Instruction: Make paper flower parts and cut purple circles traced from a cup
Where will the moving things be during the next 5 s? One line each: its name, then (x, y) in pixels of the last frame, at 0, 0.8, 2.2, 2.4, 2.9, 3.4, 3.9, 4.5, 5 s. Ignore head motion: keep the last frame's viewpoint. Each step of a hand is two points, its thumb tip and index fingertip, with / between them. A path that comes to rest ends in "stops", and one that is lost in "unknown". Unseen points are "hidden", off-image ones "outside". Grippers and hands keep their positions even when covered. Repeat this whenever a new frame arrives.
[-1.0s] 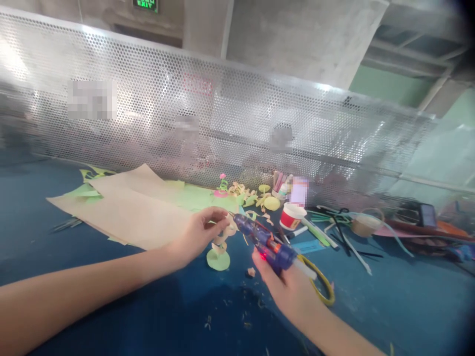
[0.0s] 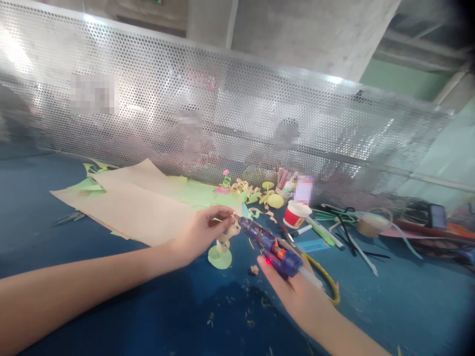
dark blue hot glue gun: (272, 247) (273, 248) (274, 248) (274, 247) (342, 248) (354, 261) (370, 278) stops
curly paper stem on round green base: (221, 245) (221, 246) (222, 245) (222, 245) (223, 242) (220, 244) (222, 245) (235, 262) (238, 269)
small peach paper blossom: (254, 269) (254, 269) (254, 269) (254, 269) (254, 269) (254, 269) (253, 265) (251, 236) (249, 237)
left hand: (234, 220)/(234, 215) (236, 221)/(234, 217) (236, 222)/(234, 217) (236, 221)/(234, 217) (232, 218)/(231, 211) (232, 221)/(230, 215) (234, 224)/(231, 221) (247, 239)/(246, 234) (250, 246)/(248, 240)
right hand: (264, 263)/(263, 250) (264, 261)/(265, 246) (265, 257)/(263, 257) (267, 259)/(265, 256) (331, 254)/(326, 250) unknown

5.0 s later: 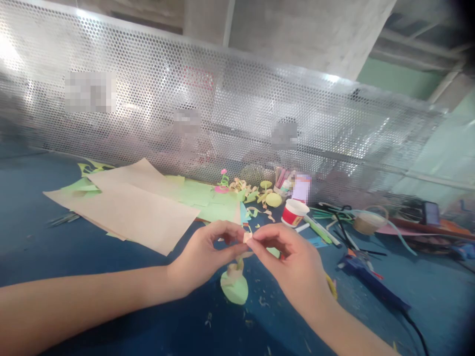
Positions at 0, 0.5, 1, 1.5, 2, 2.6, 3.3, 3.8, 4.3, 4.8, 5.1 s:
curly paper stem on round green base: (235, 271) (236, 268) (236, 267) (232, 248) (236, 253) (240, 258) (244, 263) (241, 261) (255, 246) (251, 246) (250, 245)
small peach paper blossom: (247, 237) (248, 239) (248, 239) (236, 214) (239, 222) (245, 230) (245, 230) (248, 234) (270, 223) (255, 217) (253, 216)
left hand: (248, 247)/(246, 241) (245, 247)/(245, 238) (248, 246)/(245, 242) (235, 219)/(230, 215) (240, 229)/(235, 223) (246, 237)/(242, 230) (248, 238)/(242, 222) (249, 244)/(242, 228) (235, 240)/(237, 241) (241, 266)/(245, 263) (240, 265)/(245, 262)
right hand: (255, 241)/(256, 242) (250, 244)/(248, 231) (253, 241)/(250, 236) (252, 246)/(249, 246) (244, 254)/(241, 247) (244, 258)/(246, 249) (256, 243)/(253, 236) (249, 253)/(249, 249) (262, 239)/(261, 238) (264, 243)/(262, 238) (272, 245)/(272, 242)

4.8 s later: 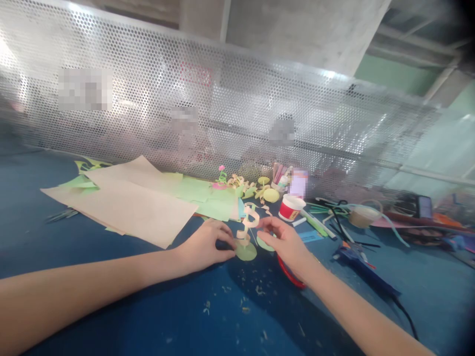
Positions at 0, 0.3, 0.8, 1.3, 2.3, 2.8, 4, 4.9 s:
curly paper stem on round green base: (246, 235) (245, 234) (239, 233) (241, 234) (260, 180) (266, 190) stops
small peach paper blossom: (250, 208) (249, 207) (233, 214) hidden hidden hidden hidden hidden
left hand: (237, 254)/(240, 252) (236, 253)/(240, 251) (234, 254)/(241, 252) (232, 246)/(238, 246) (228, 235)/(231, 239) (232, 237)/(234, 241) (235, 249)/(237, 252) (162, 198)/(177, 191)
right hand: (259, 233)/(257, 228) (266, 235)/(267, 232) (249, 228)/(246, 228) (240, 228)/(240, 229) (252, 177)/(255, 175) (272, 191)/(271, 196) (281, 242)/(279, 234) (270, 239)/(265, 231)

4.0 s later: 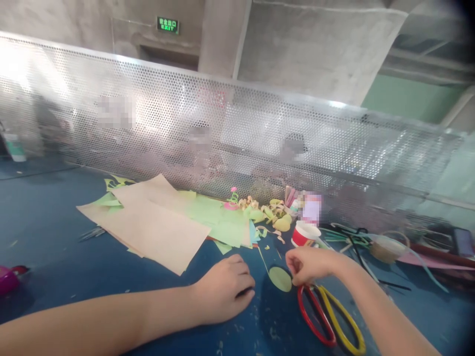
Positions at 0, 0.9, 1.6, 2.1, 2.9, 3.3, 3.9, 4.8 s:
long beige paper sheet: (154, 233) (157, 239) (186, 261) (230, 281) (233, 277) (233, 277) (232, 280) (229, 273)
green paper circle: (280, 279) (281, 279) (280, 268) (280, 268) hidden hidden hidden hidden
left hand: (254, 293)/(256, 295) (185, 228)/(197, 219) (222, 204)/(221, 207) (223, 219)/(222, 219) (221, 234)/(220, 232) (222, 222)/(226, 224) (230, 239)/(231, 230) (234, 226)/(235, 221)
right hand: (299, 285)/(297, 275) (287, 280)/(282, 270) (282, 252)/(283, 250) (254, 240)/(248, 238) (252, 248)/(247, 242) (253, 246)/(249, 242) (258, 253)/(253, 247) (269, 242)/(263, 236)

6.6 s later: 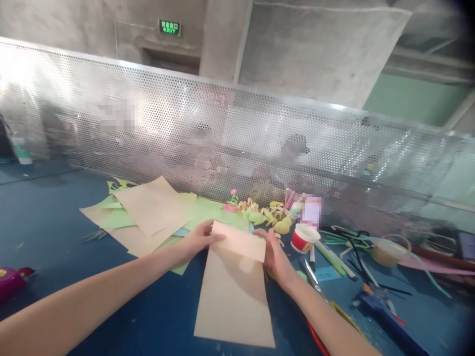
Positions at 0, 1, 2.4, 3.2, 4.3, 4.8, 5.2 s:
long beige paper sheet: (235, 284) (245, 287) (246, 292) (242, 298) (270, 269) (269, 272) (261, 255)
left hand: (226, 236)/(225, 229) (235, 241)/(231, 234) (233, 238)/(234, 235) (231, 234)/(234, 240) (254, 219)/(249, 214) (254, 216)/(250, 212) (253, 231)/(259, 231)

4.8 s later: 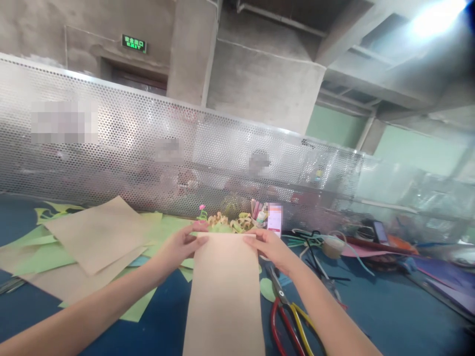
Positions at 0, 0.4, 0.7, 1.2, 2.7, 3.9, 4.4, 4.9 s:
long beige paper sheet: (225, 293) (218, 276) (215, 282) (214, 288) (215, 286) (226, 295) (225, 303) (216, 310)
left hand: (209, 236)/(209, 232) (207, 253)/(217, 250) (208, 260)/(213, 256) (201, 243)/(217, 253) (206, 253)/(214, 258) (215, 261)/(223, 273) (215, 261)/(220, 278) (212, 252)/(212, 257)
right hand: (244, 238)/(241, 238) (253, 227)/(244, 227) (237, 242)/(239, 257) (225, 257)/(226, 252) (225, 255)/(229, 256) (224, 250)/(220, 249) (227, 248)/(224, 250) (217, 256)/(212, 262)

